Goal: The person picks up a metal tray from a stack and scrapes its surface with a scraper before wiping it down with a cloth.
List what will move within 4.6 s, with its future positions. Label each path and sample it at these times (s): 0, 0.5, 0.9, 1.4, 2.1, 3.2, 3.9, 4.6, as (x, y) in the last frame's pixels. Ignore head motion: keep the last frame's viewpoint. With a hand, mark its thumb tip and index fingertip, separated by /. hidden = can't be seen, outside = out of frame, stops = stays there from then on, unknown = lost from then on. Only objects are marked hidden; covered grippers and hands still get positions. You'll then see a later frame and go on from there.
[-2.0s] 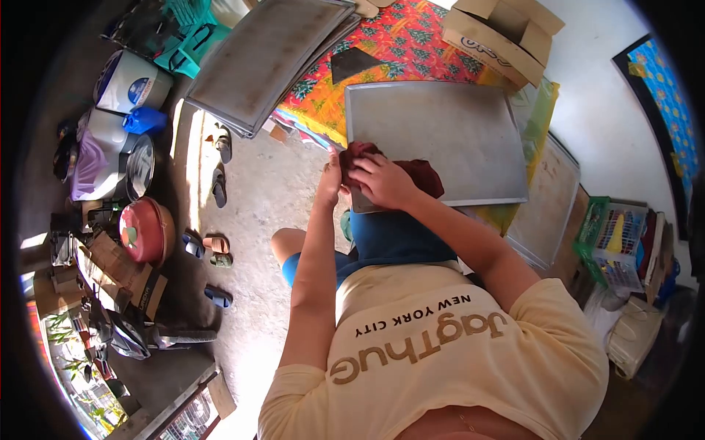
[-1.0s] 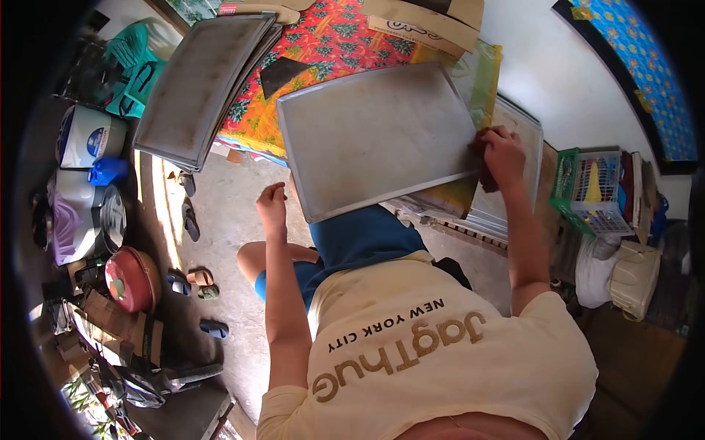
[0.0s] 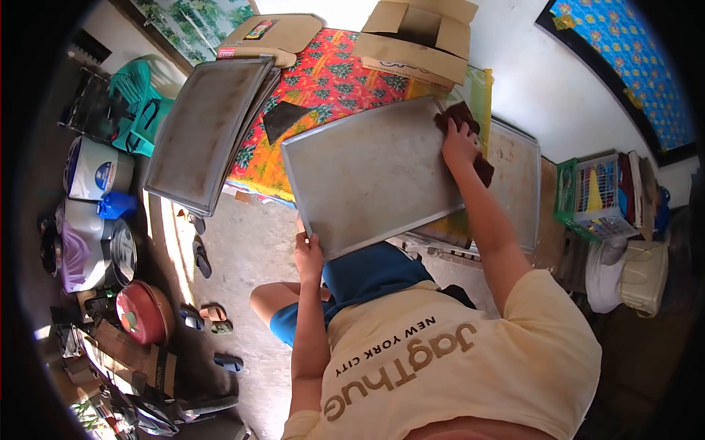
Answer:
rectangular metal baking tray: (372, 176) (374, 181) (378, 177) (373, 130) (362, 88) (353, 90) (365, 72) (362, 74)
maroon cloth: (465, 137) (501, 192) (502, 180) (527, 147) (338, 103) (453, 133) (355, 100) (413, 95)
left hand: (311, 234)/(307, 233) (349, 252)/(338, 233) (388, 236)/(392, 221) (336, 124)/(351, 108) (358, 41)/(336, 52) (351, 34)/(339, 41) (354, 29)/(322, 46) (354, 29)/(325, 45)
right hand: (450, 137)/(451, 121) (506, 173)/(508, 162) (513, 162)/(517, 146) (543, 143)/(562, 143) (275, 108)/(295, 76) (443, 131)/(443, 130) (328, 110)/(323, 91) (421, 76)/(453, 70)

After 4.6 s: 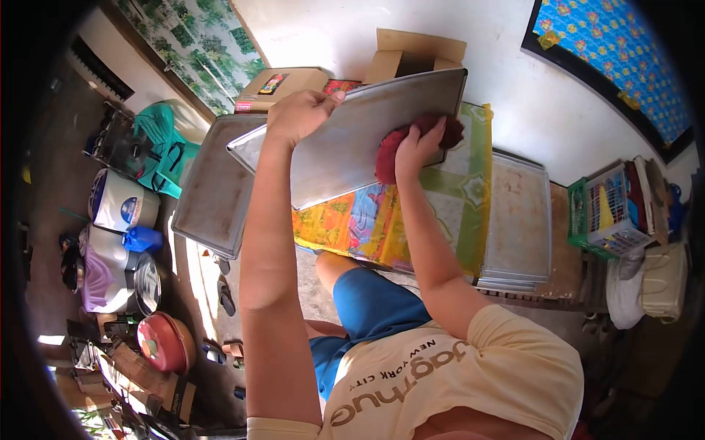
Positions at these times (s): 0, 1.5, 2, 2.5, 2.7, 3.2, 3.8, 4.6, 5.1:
rectangular metal baking tray: (358, 134) (344, 143) (337, 141) (342, 140) (343, 138) (343, 135) (351, 132) stops
maroon cloth: (410, 145) (326, 197) (334, 220) (396, 155) (398, 151) (394, 155) (427, 155) (419, 153) (352, 133)
left hand: (345, 94)/(324, 108) (341, 91)/(320, 109) (338, 92)/(328, 94) (336, 106)/(331, 94) (336, 106)/(333, 94) (341, 100)/(327, 98) (342, 101)/(327, 100) (338, 86)/(324, 99) (329, 80)/(318, 107)
right hand: (415, 127)/(444, 116) (303, 210)/(311, 201) (341, 211)/(336, 189) (398, 125)/(411, 119) (397, 127)/(409, 122) (404, 122)/(414, 117) (438, 120)/(448, 121) (435, 125)/(446, 122) (342, 103)/(351, 90)

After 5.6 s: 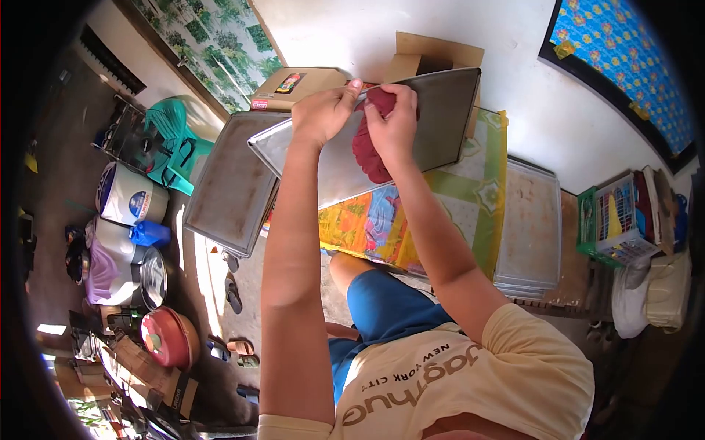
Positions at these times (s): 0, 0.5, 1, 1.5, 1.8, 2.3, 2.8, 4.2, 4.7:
maroon cloth: (371, 137) (353, 147) (372, 133) (385, 123) (463, 117) (461, 143) (463, 135) (459, 181) (459, 181)
right hand: (369, 105)/(386, 88) (349, 115)/(360, 101) (391, 92)/(408, 86) (415, 87)/(432, 82) (474, 81)/(483, 86) (470, 112)/(477, 112) (472, 100)/(477, 100) (475, 84)/(476, 81) (475, 84)/(475, 81)

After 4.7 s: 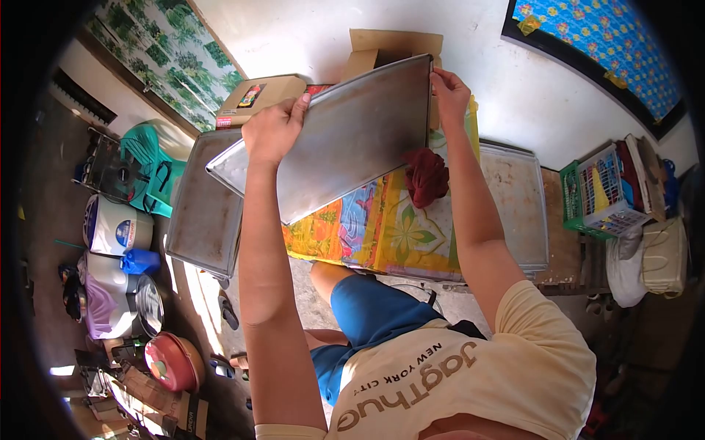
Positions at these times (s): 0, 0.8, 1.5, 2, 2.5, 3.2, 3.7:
maroon cloth: (426, 177) (426, 177) (426, 177) (419, 182) (423, 112) (428, 132) (424, 132)
right hand: (432, 73)/(432, 70) (433, 74)/(433, 70) (439, 70)/(434, 70) (413, 180)/(420, 158) (423, 93)/(435, 75) (427, 99)/(433, 92) (428, 97)/(433, 90)

